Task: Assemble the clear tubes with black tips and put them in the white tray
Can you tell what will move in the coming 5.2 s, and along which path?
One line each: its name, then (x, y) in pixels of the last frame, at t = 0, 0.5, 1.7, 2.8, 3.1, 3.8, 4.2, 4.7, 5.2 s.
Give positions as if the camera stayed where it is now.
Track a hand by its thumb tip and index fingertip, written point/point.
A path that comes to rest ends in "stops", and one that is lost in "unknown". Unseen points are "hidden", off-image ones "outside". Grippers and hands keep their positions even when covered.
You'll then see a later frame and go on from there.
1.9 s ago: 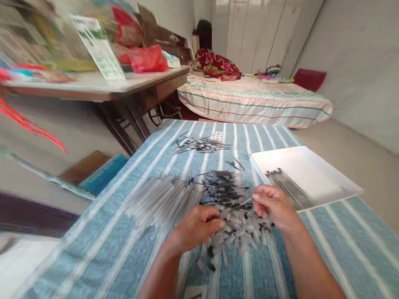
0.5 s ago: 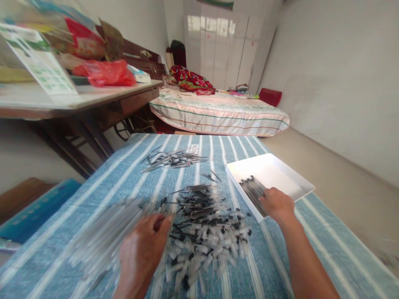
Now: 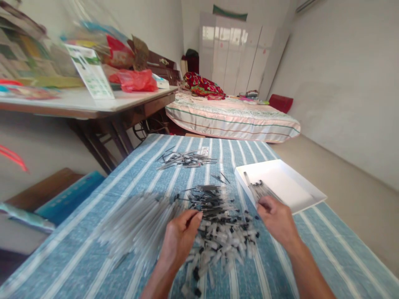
clear pen tube with black tip: (253, 190) (195, 233) (184, 220) (207, 244) (206, 244) (206, 245) (208, 245) (208, 246) (186, 236)
left hand: (202, 216)/(204, 220) (193, 208)/(197, 210) (188, 201)/(190, 210) (217, 236)/(216, 250) (217, 236)/(216, 249) (219, 237)/(217, 250) (220, 239)/(217, 253) (220, 239)/(218, 253) (199, 234)/(192, 247)
right hand: (257, 205)/(255, 209) (194, 242)/(199, 255) (208, 249)/(209, 242) (219, 224)/(223, 237) (219, 221)/(225, 236) (219, 223)/(223, 235) (220, 228)/(222, 236) (222, 229)/(224, 232) (246, 199)/(247, 202)

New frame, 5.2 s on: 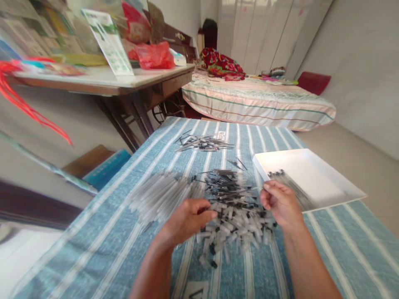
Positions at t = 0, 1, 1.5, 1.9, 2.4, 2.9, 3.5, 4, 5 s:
clear pen tube with black tip: (203, 213) (181, 192) hidden hidden hidden hidden hidden hidden hidden
clear pen tube with black tip: hidden hidden (281, 185) (283, 186) (287, 181) (222, 216) (209, 207) (204, 190) (222, 222)
thin pen refill with black tip: (259, 192) (237, 201) hidden hidden hidden hidden hidden hidden hidden
left hand: (216, 213)/(208, 224) (185, 191)/(181, 188) (203, 190)/(199, 191) (209, 195)/(207, 198) (213, 197)/(212, 202) (214, 192)/(218, 193) (210, 187)/(212, 192) (204, 174)/(208, 179) (236, 216)/(231, 230)
right hand: (265, 186)/(266, 189) (237, 200)/(237, 207) (287, 193)/(284, 191) (287, 197)/(285, 194) (292, 194)/(290, 195) (220, 222)/(227, 236) (215, 225)/(219, 240) (226, 235)/(232, 240) (236, 206)/(242, 220)

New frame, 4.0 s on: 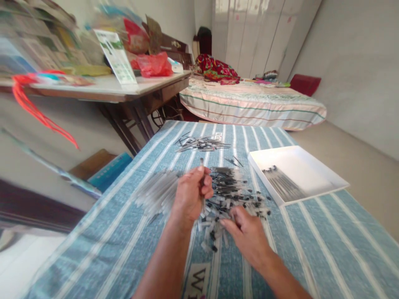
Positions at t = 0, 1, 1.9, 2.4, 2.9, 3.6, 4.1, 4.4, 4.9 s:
clear pen tube with black tip: (203, 181) (220, 210) (221, 211) (221, 211) (222, 211) (221, 213) (184, 186) (176, 187) (177, 184)
thin pen refill with black tip: hidden hidden hidden hidden hidden (236, 200) (251, 183) (246, 183) (247, 181)
left hand: (202, 166)/(205, 171) (232, 204)/(228, 217) (230, 205)/(228, 217) (231, 206)/(231, 218) (232, 207)/(231, 219) (230, 210)/(227, 221) (192, 185)/(189, 193) (184, 184)/(179, 186) (185, 181)/(179, 183)
right hand: (223, 222)/(229, 227) (232, 196)/(238, 208) (232, 198)/(231, 201) (234, 196)/(237, 205) (235, 196)/(239, 206) (240, 198)/(242, 203) (255, 181)/(257, 185) (248, 183)/(250, 188) (251, 184)/(253, 190)

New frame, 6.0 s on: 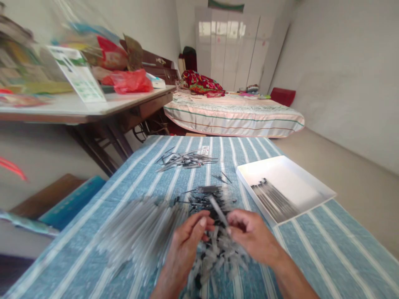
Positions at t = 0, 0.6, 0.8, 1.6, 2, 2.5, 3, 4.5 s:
clear pen tube with black tip: (220, 213) (180, 239) (179, 238) (189, 236) (206, 253) (207, 253) stops
left hand: (205, 221)/(210, 217) (176, 211)/(180, 220) (175, 214)/(177, 223) (197, 217)/(203, 224) (216, 242)/(217, 256) (219, 244)/(217, 263) (220, 246)/(218, 264) (221, 249)/(220, 265)
right hand: (232, 229)/(234, 233) (184, 251)/(186, 276) (185, 259)/(184, 281) (213, 241)/(217, 248) (216, 223)/(228, 243) (220, 231)/(223, 240) (220, 238)/(220, 240) (224, 237)/(226, 239)

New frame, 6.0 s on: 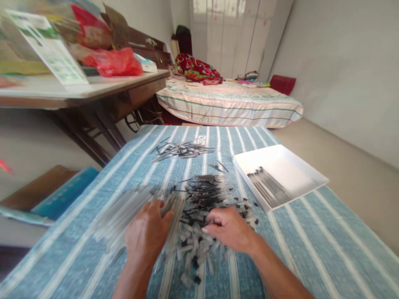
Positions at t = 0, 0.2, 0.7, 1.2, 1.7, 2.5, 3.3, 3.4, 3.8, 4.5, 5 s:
clear pen tube with black tip: hidden hidden (262, 185) (263, 186) (223, 205) (111, 211) (206, 248) (207, 251) (211, 252) stops
thin pen refill with black tip: (207, 222) (213, 209) hidden hidden hidden hidden hidden hidden hidden hidden hidden
left hand: (169, 210)/(164, 206) (169, 207)/(165, 206) (183, 207)/(180, 211) (190, 210)/(187, 216) (202, 211)/(208, 208) (112, 195)/(119, 200) (220, 233)/(220, 246) (223, 237)/(222, 251) (224, 239)/(223, 255) stops
right hand: (206, 230)/(209, 233) (216, 211)/(218, 216) (268, 192)/(268, 191) (264, 195)/(267, 195) (233, 218)/(238, 226) (195, 283)/outside (219, 213)/(231, 236) (220, 218)/(230, 238) (223, 227)/(228, 243) (223, 227)/(227, 240) (222, 232)/(226, 240)

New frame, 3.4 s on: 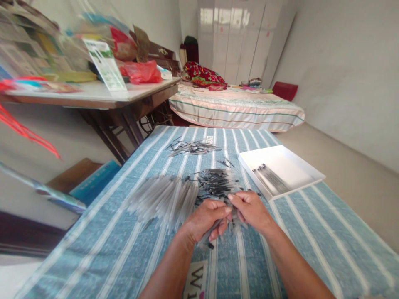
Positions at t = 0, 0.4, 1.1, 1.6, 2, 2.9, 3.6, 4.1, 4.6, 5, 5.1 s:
clear pen tube with black tip: (219, 220) (222, 221) (221, 221) (222, 222) (222, 223) (209, 217) (170, 188) (165, 188) hidden hidden hidden
thin pen refill with black tip: hidden hidden hidden hidden hidden (245, 196) (238, 180) (228, 187) hidden hidden hidden
left hand: (232, 209)/(230, 220) (233, 211)/(231, 223) (231, 211)/(231, 224) (233, 212)/(232, 224) (234, 214)/(233, 226) (224, 215)/(217, 225) (176, 183)/(174, 190) (173, 184)/(167, 184) (201, 184)/(199, 185) (212, 192)/(212, 194) (212, 192)/(212, 195)
right hand: (229, 195)/(237, 213) (232, 202)/(235, 216) (232, 202)/(234, 214) (230, 205)/(233, 215) (233, 207)/(235, 213) (251, 191)/(253, 197) (242, 179)/(242, 183) (234, 188)/(233, 192) (252, 182)/(252, 188) (270, 186)/(267, 187) (270, 185)/(268, 187)

